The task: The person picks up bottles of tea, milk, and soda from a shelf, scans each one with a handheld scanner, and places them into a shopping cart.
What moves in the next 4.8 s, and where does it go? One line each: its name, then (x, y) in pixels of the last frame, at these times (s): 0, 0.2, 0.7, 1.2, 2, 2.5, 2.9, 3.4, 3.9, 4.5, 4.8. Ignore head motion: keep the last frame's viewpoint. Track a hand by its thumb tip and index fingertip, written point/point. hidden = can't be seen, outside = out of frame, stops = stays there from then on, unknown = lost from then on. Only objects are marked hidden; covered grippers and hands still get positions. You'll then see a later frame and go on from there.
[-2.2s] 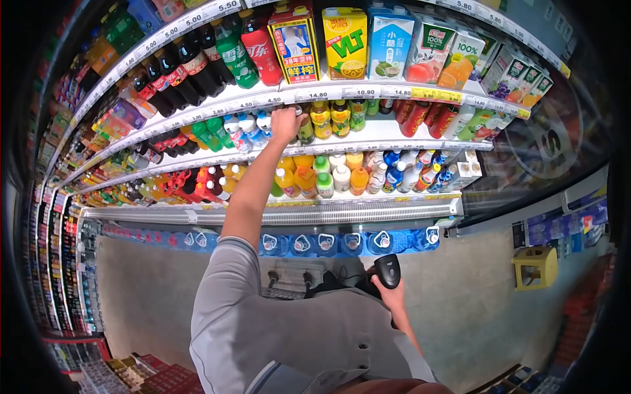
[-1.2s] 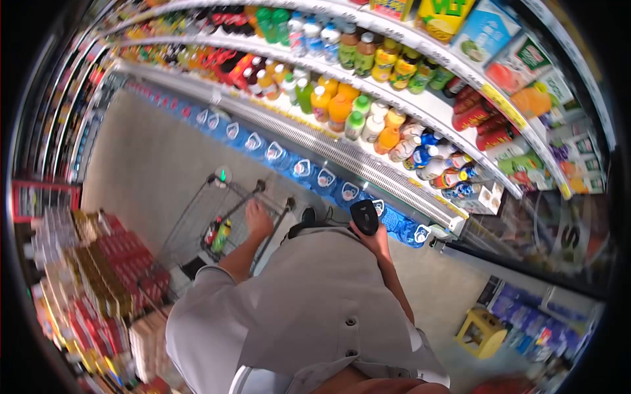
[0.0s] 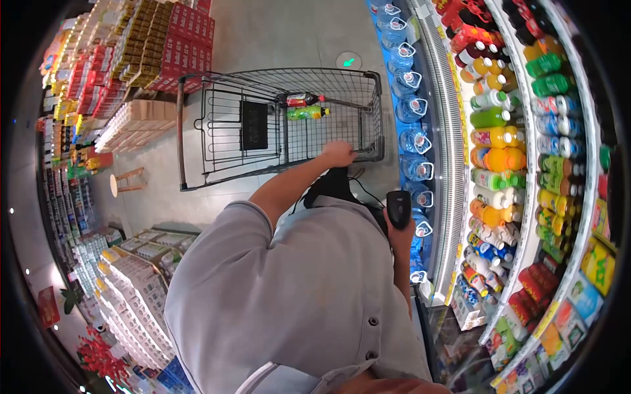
black handheld barcode scanner: (398, 209) (380, 192) (368, 192) (367, 188) (385, 239) (392, 282) (404, 281) (413, 263) (415, 269) (419, 292) (429, 302)
wire shopping cart: (284, 123) (277, 109) (292, 122) stops
green tea bottle with yellow cap: (307, 113) (307, 113) (303, 111) (319, 118) (333, 162) (353, 191) (364, 199) (404, 206) (421, 213) (438, 247) (503, 263)
left hand: (355, 155)/(346, 155) (330, 142)/(326, 138) (315, 115)/(318, 104) (320, 121)/(315, 111) (324, 125)/(350, 139) (370, 164)/(381, 183) (387, 175)/(399, 195) (413, 185)/(423, 191) (435, 192)/(439, 198) (460, 257)/(462, 246) (501, 287)/(513, 280)
right hand: (385, 211)/(392, 209) (366, 193)/(374, 193) (353, 190)/(361, 194) (350, 190)/(361, 188) (375, 249)/(383, 236) (392, 295)/(396, 284) (399, 295)/(405, 278) (395, 260)/(406, 251) (403, 256)/(409, 259) (415, 286)/(422, 288) (422, 302)/(431, 302)

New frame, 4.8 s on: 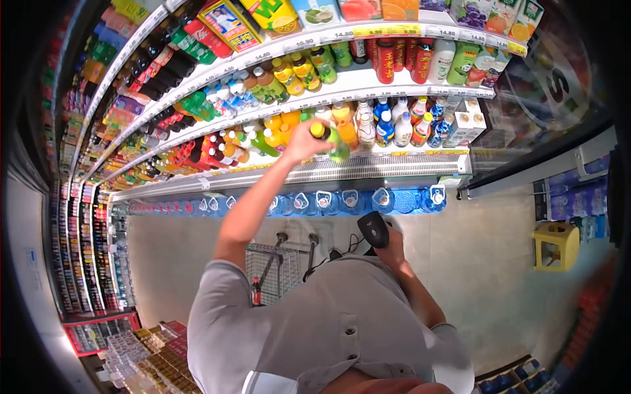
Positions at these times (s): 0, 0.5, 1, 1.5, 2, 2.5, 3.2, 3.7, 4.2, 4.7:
black handheld barcode scanner: (374, 230) (413, 208) (423, 206) (408, 209) (360, 226) (295, 269) (292, 264) (285, 272) (274, 278) (286, 263)
wire shopping cart: (274, 271) (274, 271) (274, 271) (274, 271) (258, 304) (248, 320) (252, 314) stops
green tea bottle with yellow cap: (330, 141) (347, 70) (344, 66) stops
dark herbal tea bottle with red label: (256, 293) (256, 293) (256, 293) (256, 293) (256, 293) (256, 293) (256, 293) (267, 293) (280, 297) (247, 293)
left hand: (335, 146)/(330, 129) (358, 72)/(354, 54) (350, 60)/(350, 38) (355, 133)/(358, 119) (289, 315)/(275, 318) (276, 312)/(278, 318) (267, 297)/(260, 295) (270, 291)/(261, 288) (278, 295)/(276, 296) (233, 296)/(236, 290)
right hand: (374, 238)/(374, 226) (413, 218)/(414, 206) (419, 215)/(423, 204) (405, 218)/(408, 208) (364, 233)/(359, 225) (302, 271)/(298, 267) (295, 277)/(296, 268) (287, 281)/(289, 274) (276, 288)/(276, 281) (293, 277)/(289, 271)

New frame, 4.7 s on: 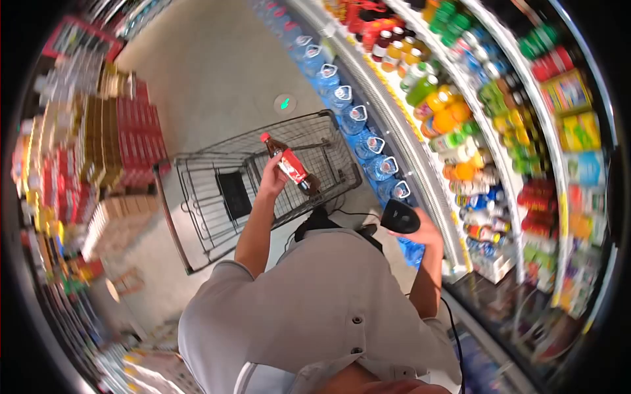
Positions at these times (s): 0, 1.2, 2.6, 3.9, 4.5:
black handheld barcode scanner: (399, 218) (413, 238) (423, 225) (463, 277) (466, 280)
dark herbal tea bottle with red label: (290, 164) (342, 175) (412, 175) (535, 190) (537, 192)
left hand: (279, 153)/(286, 151) (335, 146)/(371, 153) (415, 157)/(419, 152) (540, 197)/(541, 187) (552, 191)/(555, 186)
right hand: (391, 233)/(390, 223) (413, 253)/(413, 236) (410, 224)/(414, 217) (459, 278)/(462, 276) (463, 278)/(463, 277)

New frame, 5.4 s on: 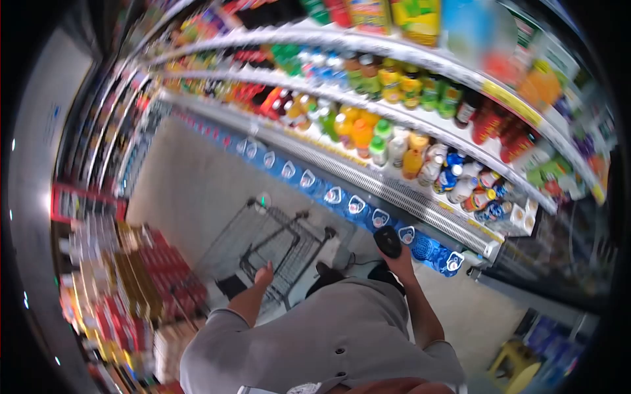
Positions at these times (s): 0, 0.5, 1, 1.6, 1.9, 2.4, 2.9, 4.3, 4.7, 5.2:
black handheld barcode scanner: (387, 241) (302, 258) (257, 278) (245, 274) (240, 270) (259, 265) (272, 241) (326, 186) (344, 191) (337, 178)
wire shopping cart: (254, 254) (236, 272) (230, 272) (222, 269) (223, 263) (223, 255) (223, 246) stops
white milk drink bottle with blue label: (337, 71) (337, 71) (337, 71) (337, 71) (337, 71) (337, 71) (337, 71) (337, 71) (333, 76) (297, 122)
left hand: (273, 262)/(267, 266) (269, 268)/(271, 276) (256, 258)/(261, 263) (233, 270)/(237, 278) (234, 266)/(236, 274) (228, 258)/(231, 265) (226, 248)/(227, 253) (329, 70)/(324, 55) (333, 72)/(324, 64) (265, 109)/(268, 110)
right hand: (379, 251)/(385, 243) (298, 269)/(302, 258) (256, 288)/(258, 278) (242, 283)/(246, 277) (239, 280)/(241, 272) (256, 274)/(258, 263) (268, 251)/(271, 244) (323, 195)/(328, 183) (334, 197)/(343, 190) (326, 184)/(333, 181)

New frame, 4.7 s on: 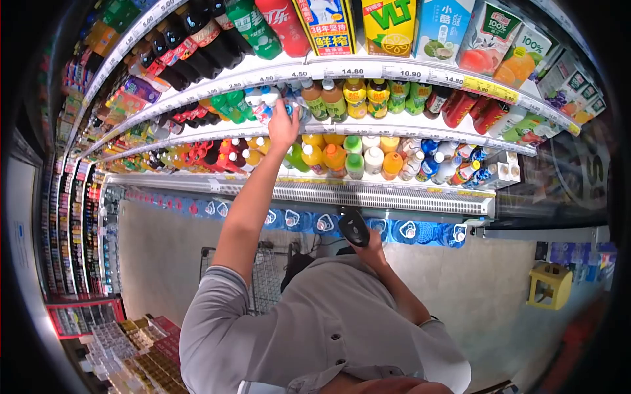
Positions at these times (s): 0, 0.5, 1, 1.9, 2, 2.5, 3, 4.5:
black handheld barcode scanner: (354, 230) (341, 218) (308, 252) (257, 324) (254, 327) (252, 326) (254, 318) (336, 235)
white milk drink bottle with blue label: (294, 109) (274, 173) (280, 293) (239, 306) (239, 306) (256, 301) hidden hidden
left hand: (298, 108)/(284, 101) (239, 175)/(242, 174) (246, 271)/(254, 270) (209, 302)/(211, 299) (210, 304)/(213, 301) (242, 308)/(237, 305) (251, 294)/(253, 294) (260, 95)/(245, 89)
right hand: (347, 239)/(352, 228) (332, 228)/(336, 222) (307, 261)/(306, 251) (262, 325)/(260, 320) (260, 329)/(257, 323) (256, 331)/(252, 323) (259, 325)/(255, 316) (333, 243)/(335, 233)

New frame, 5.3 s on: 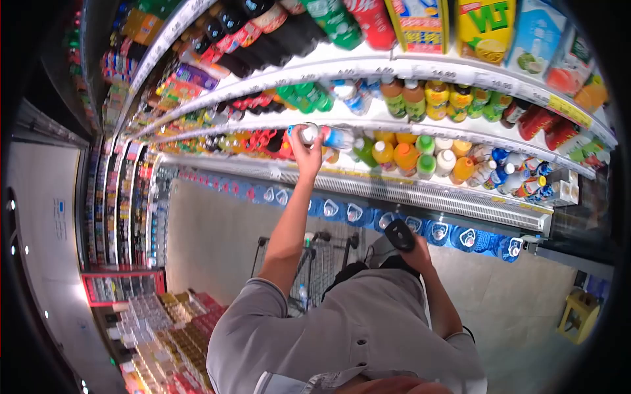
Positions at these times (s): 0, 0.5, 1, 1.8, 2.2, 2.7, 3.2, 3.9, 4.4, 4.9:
black handheld barcode scanner: (399, 235) (354, 240) (303, 263) (251, 319) (256, 328) (257, 328) (269, 322) (289, 302) (340, 247) (391, 236)
white milk drink bottle with pink and blue label: (323, 137) (293, 236) (253, 272) (228, 325) (235, 331) (247, 327) (288, 312) (301, 286) (301, 286) hidden
left hand: (320, 137)/(307, 127) (288, 231)/(258, 218) (241, 276)/(242, 262) (223, 322)/(227, 316) (228, 324)/(234, 321) (239, 319)/(248, 316) (294, 310)/(290, 307) (292, 274)/(295, 275) (305, 176)/(304, 173) (353, 95)/(334, 86)
right hand: (396, 245)/(399, 234) (338, 253)/(338, 229) (294, 276)/(293, 261) (255, 328)/(247, 319) (259, 331)/(254, 326) (259, 329)/(255, 325) (273, 327)/(269, 320) (293, 313)/(289, 302) (330, 259)/(335, 250) (378, 245)/(383, 236)

